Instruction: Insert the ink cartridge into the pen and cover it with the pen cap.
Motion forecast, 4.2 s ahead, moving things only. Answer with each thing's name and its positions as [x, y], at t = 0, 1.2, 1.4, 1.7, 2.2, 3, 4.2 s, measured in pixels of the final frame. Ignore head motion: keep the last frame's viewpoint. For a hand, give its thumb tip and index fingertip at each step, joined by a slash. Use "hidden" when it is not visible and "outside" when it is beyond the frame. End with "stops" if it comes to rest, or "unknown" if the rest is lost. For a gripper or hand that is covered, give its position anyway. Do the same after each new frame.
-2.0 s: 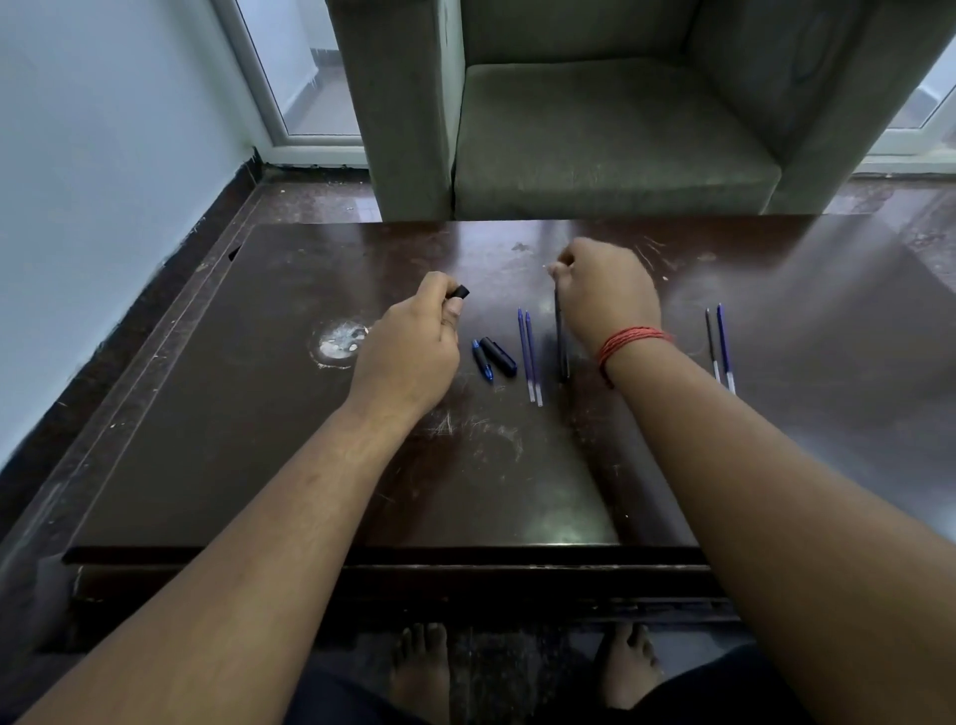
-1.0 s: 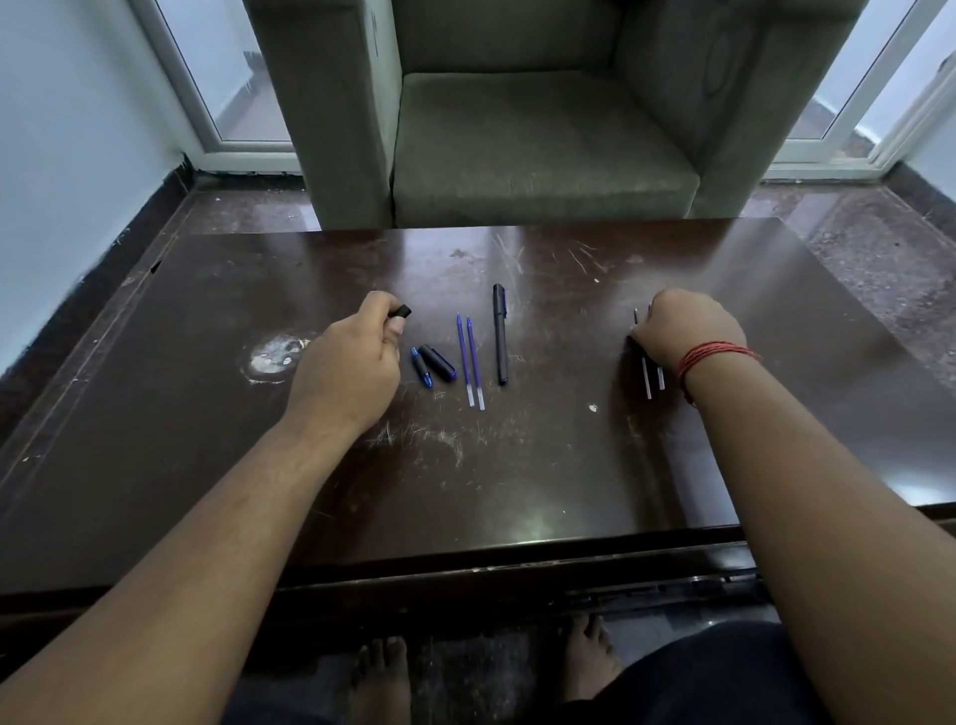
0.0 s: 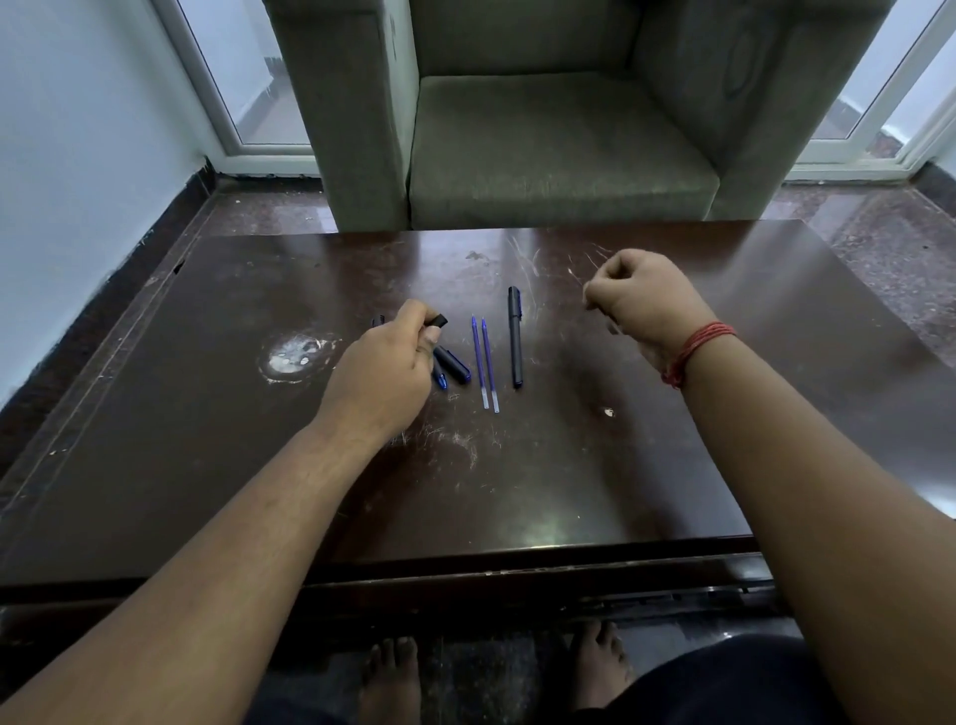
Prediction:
black pen barrel: [433, 323] [400, 299] [390, 299] [390, 300] [392, 300] [410, 310] [439, 324]
black ink cartridge: [595, 302] [420, 271] [411, 268] [411, 272] [413, 272] [430, 288] [465, 310]
black and blue pen grip tip: [439, 375] [439, 375] [439, 375] [425, 369] [454, 347] [505, 309] [508, 281]
left hand: [430, 325]/[432, 330] [401, 299]/[406, 304] [392, 298]/[395, 302] [391, 303]/[394, 307] [393, 301]/[396, 306] [409, 312]/[410, 315] [435, 326]/[439, 327]
right hand: [589, 297]/[592, 294] [491, 296]/[486, 296] [446, 351]/[457, 350] [429, 362]/[445, 357] [468, 348]/[477, 347] [518, 325]/[525, 322] [527, 278]/[518, 272]

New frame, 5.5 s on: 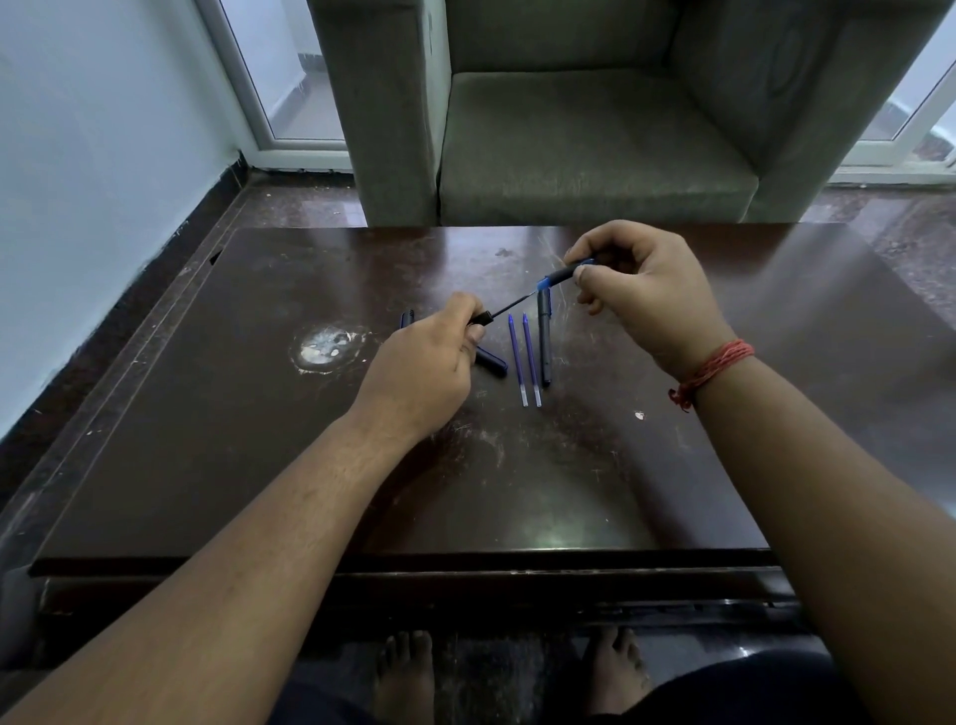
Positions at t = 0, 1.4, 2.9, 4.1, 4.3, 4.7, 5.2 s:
black pen barrel: [478, 320] [478, 318] [483, 327] [483, 328] [484, 326] [489, 325] [409, 301]
black and blue pen grip tip: [563, 275] [575, 259] [512, 313] [508, 318] [512, 316] [513, 316] [439, 279]
left hand: [476, 323]/[479, 324] [473, 319]/[476, 324] [484, 328]/[486, 333] [483, 329]/[486, 332] [484, 329]/[486, 328] [488, 323]/[491, 330] [409, 298]/[410, 306]
right hand: [588, 273]/[571, 265] [596, 263]/[584, 252] [520, 289]/[536, 317] [521, 310]/[520, 312] [515, 309]/[517, 304] [522, 294]/[530, 318] [481, 340]/[500, 327]

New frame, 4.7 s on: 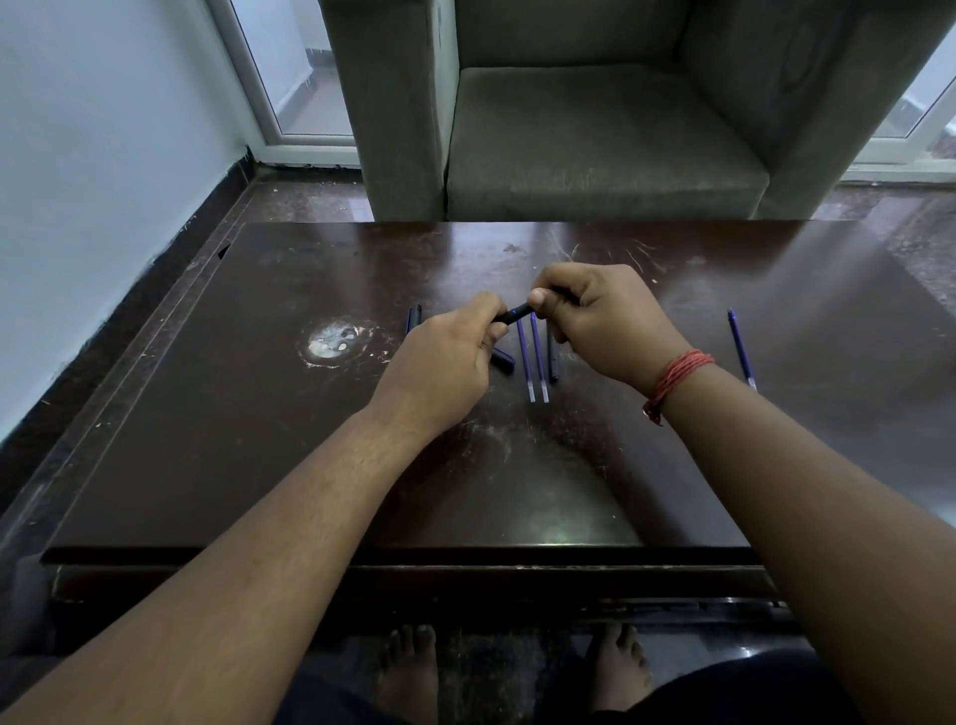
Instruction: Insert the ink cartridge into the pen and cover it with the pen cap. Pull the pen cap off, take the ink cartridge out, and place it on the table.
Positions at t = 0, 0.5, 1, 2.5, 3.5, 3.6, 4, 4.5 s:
black pen barrel: [497, 320] [417, 295] [432, 301] [499, 314] hidden hidden hidden hidden
black and blue pen grip tip: [521, 311] [447, 274] [463, 280] hidden hidden hidden hidden hidden
black pen cap: [500, 360] [490, 354] [531, 269] [515, 282] [429, 319] stops
black pen barrel: [553, 354] [553, 354] [553, 354] [553, 354] [553, 354] [553, 354] [557, 338] [575, 311]
black pen cap: [552, 297] [552, 297] [552, 297] [552, 297] [552, 297] [552, 297] [553, 294] [555, 277]
left hand: [497, 318]/[499, 325] [418, 293]/[418, 301] [433, 298]/[436, 308] [505, 315]/[492, 337] [434, 329]/[414, 343] [437, 327]/[415, 339] [456, 318]/[439, 335] [472, 317]/[458, 337]
right hand: [531, 289]/[539, 313] [489, 335]/[508, 322] [548, 268]/[534, 264] [519, 272]/[518, 256] [584, 283]/[582, 278] [582, 292]/[576, 289] [550, 318]/[549, 319] [571, 307]/[588, 302]

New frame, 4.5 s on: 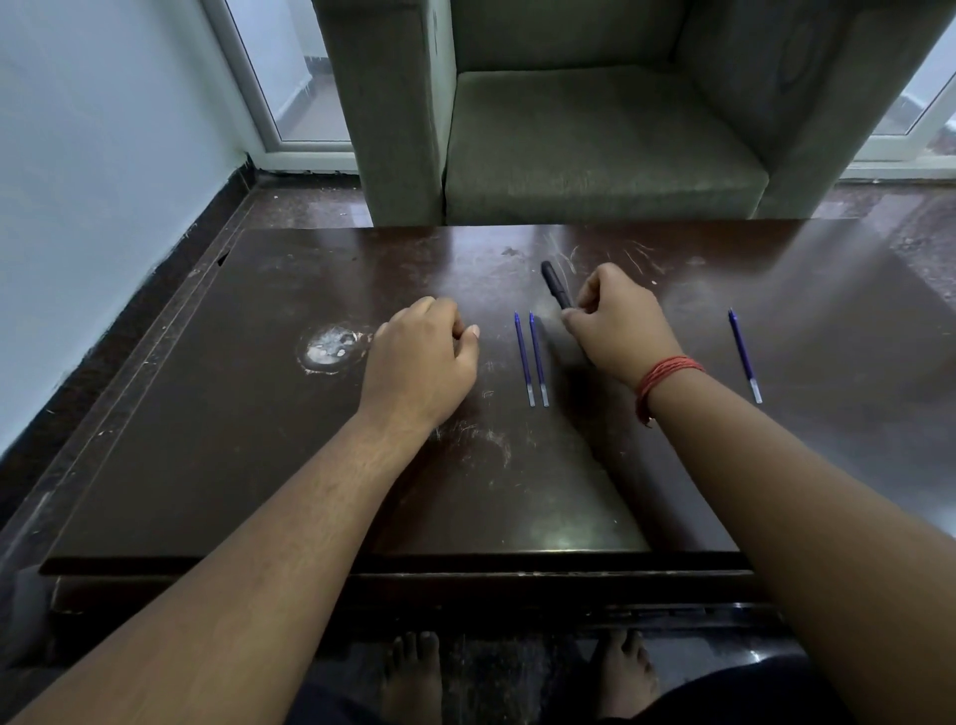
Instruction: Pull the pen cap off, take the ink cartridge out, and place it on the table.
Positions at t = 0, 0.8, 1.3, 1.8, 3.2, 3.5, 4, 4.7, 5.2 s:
black pen barrel: [572, 314] [496, 328] [428, 306] [458, 324] [490, 317] [489, 323] [490, 327] [484, 325] [461, 311]
black pen cap: [553, 280] [525, 319] [657, 242] hidden [562, 363] stops
black and blue pen grip tip: hidden hidden [449, 294] [482, 306] [511, 310] [510, 317] [523, 318] [542, 306] [583, 329]
blue ink cartridge: hidden hidden hidden hidden hidden hidden hidden [504, 320] [493, 291]
left hand: [470, 321]/[456, 341] [493, 326]/[498, 327] [419, 304]/[427, 324] [461, 318]/[459, 333] [483, 307]/[488, 331] [482, 314]/[484, 336] [482, 318]/[484, 338] [478, 318]/[489, 314] [454, 305]/[468, 301]
right hand: [570, 309]/[586, 304] [534, 285]/[529, 320] [658, 223]/[645, 250] [552, 329]/[570, 329] [522, 288]/[518, 309] [505, 292]/[510, 297] [530, 329]/[510, 311] [546, 307]/[539, 305] [587, 327]/[597, 331]

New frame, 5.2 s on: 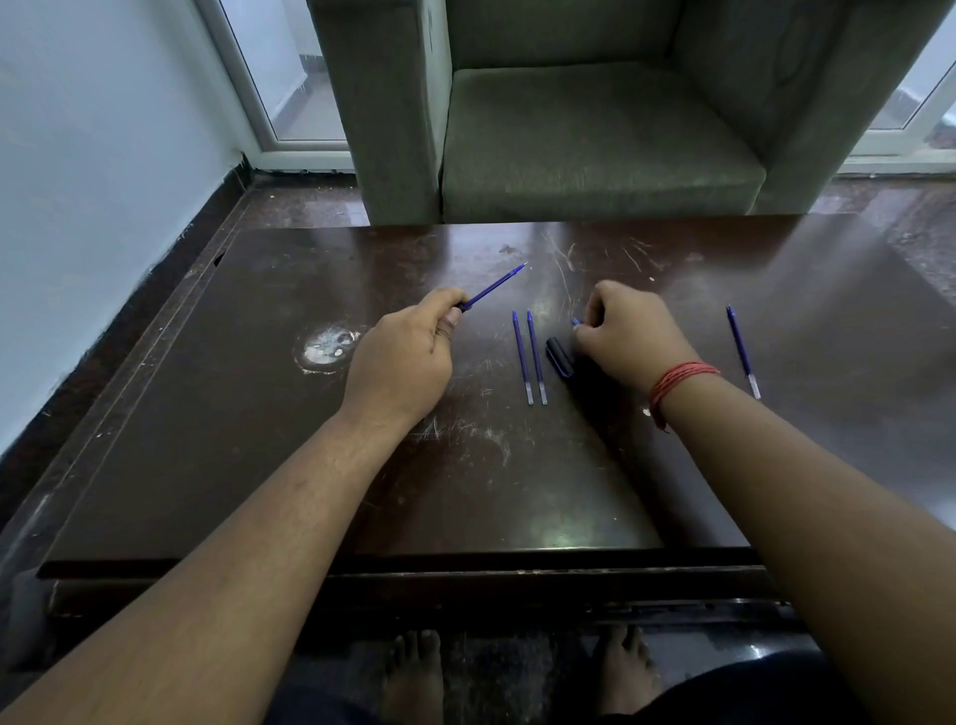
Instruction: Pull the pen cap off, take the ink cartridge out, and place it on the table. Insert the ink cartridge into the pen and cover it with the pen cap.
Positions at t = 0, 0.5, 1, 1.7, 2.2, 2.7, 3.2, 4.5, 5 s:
black pen barrel: [459, 309] [467, 312] [476, 306] [439, 292] [456, 302] [456, 307] [463, 310] [480, 315] [482, 315]
black and blue pen grip tip: [581, 326] [591, 356] stops
blue ink cartridge: [490, 288] [499, 291] [630, 228] [506, 357] [517, 360] stops
blue ink cartridge: [742, 351] [742, 351] [742, 351] [742, 351] [742, 351] [735, 339] [667, 306] [560, 265] [560, 267]
left hand: [451, 303]/[466, 299] [460, 306]/[471, 303] [470, 303]/[483, 302] [431, 287]/[446, 287] [450, 296]/[460, 295] [452, 303]/[462, 300] [459, 306]/[467, 303] [482, 316]/[485, 322] [485, 316]/[486, 324]
right hand: [585, 325]/[595, 329] [582, 280]/[588, 297] [646, 213]/[643, 220] [512, 326]/[513, 311] [746, 300]/[780, 285] [729, 325]/[742, 333] [662, 303]/[674, 300] [574, 255]/[571, 250] [574, 256]/[571, 253]

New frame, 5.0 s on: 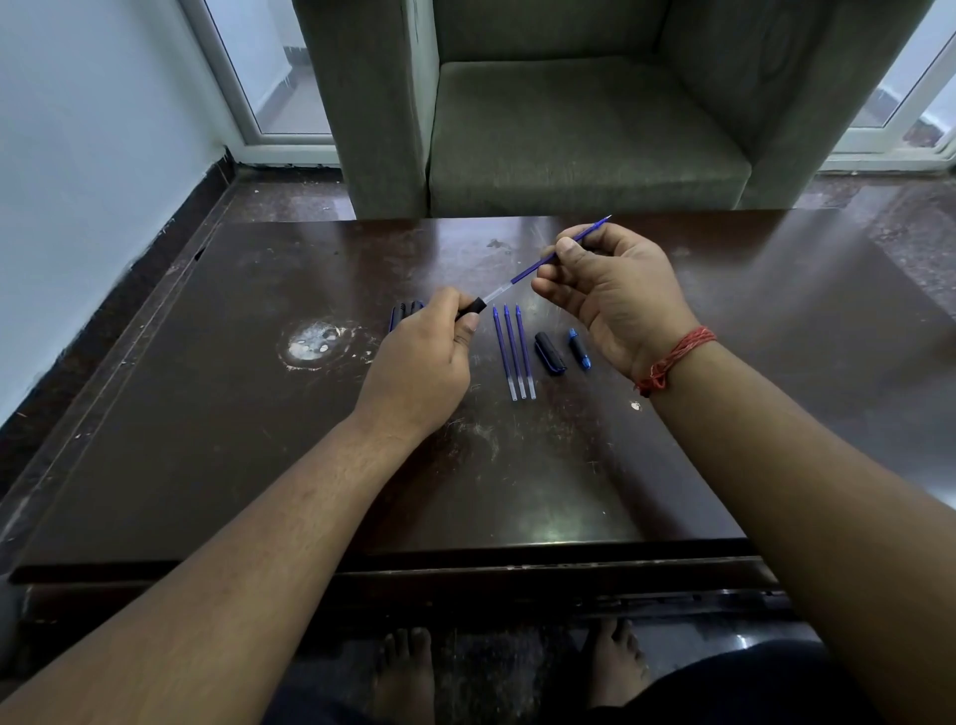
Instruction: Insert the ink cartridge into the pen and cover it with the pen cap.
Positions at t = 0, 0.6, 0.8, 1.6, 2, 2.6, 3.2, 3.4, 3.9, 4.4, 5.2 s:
black pen barrel: [469, 309] [467, 307] [468, 306] [467, 312] [468, 312] [475, 315] [478, 317] [479, 316] [480, 318] stops
black and blue pen grip tip: [580, 350] [580, 350] [580, 350] [583, 343] [568, 274] [557, 263] [548, 269] [545, 276] [515, 301] stops
blue ink cartridge: [547, 259] [494, 286] [495, 285] [495, 291] [498, 291] [505, 294] [504, 299] [505, 301] hidden hidden hidden
left hand: [473, 311]/[473, 318] [471, 309]/[476, 319] [471, 311]/[474, 319] [468, 313]/[470, 324] [467, 315]/[469, 325] [473, 316]/[473, 325] [478, 319]/[476, 328] [482, 318]/[477, 328] [484, 320]/[477, 329] stops
right hand: [562, 250]/[559, 247] [544, 290]/[547, 283] [576, 324]/[597, 327] [596, 330]/[597, 325] [575, 276]/[564, 272] [565, 261]/[547, 263] [550, 268]/[536, 271] [550, 278]/[533, 273] [513, 294]/[513, 289] [523, 279]/[528, 304] [527, 305]/[523, 297]

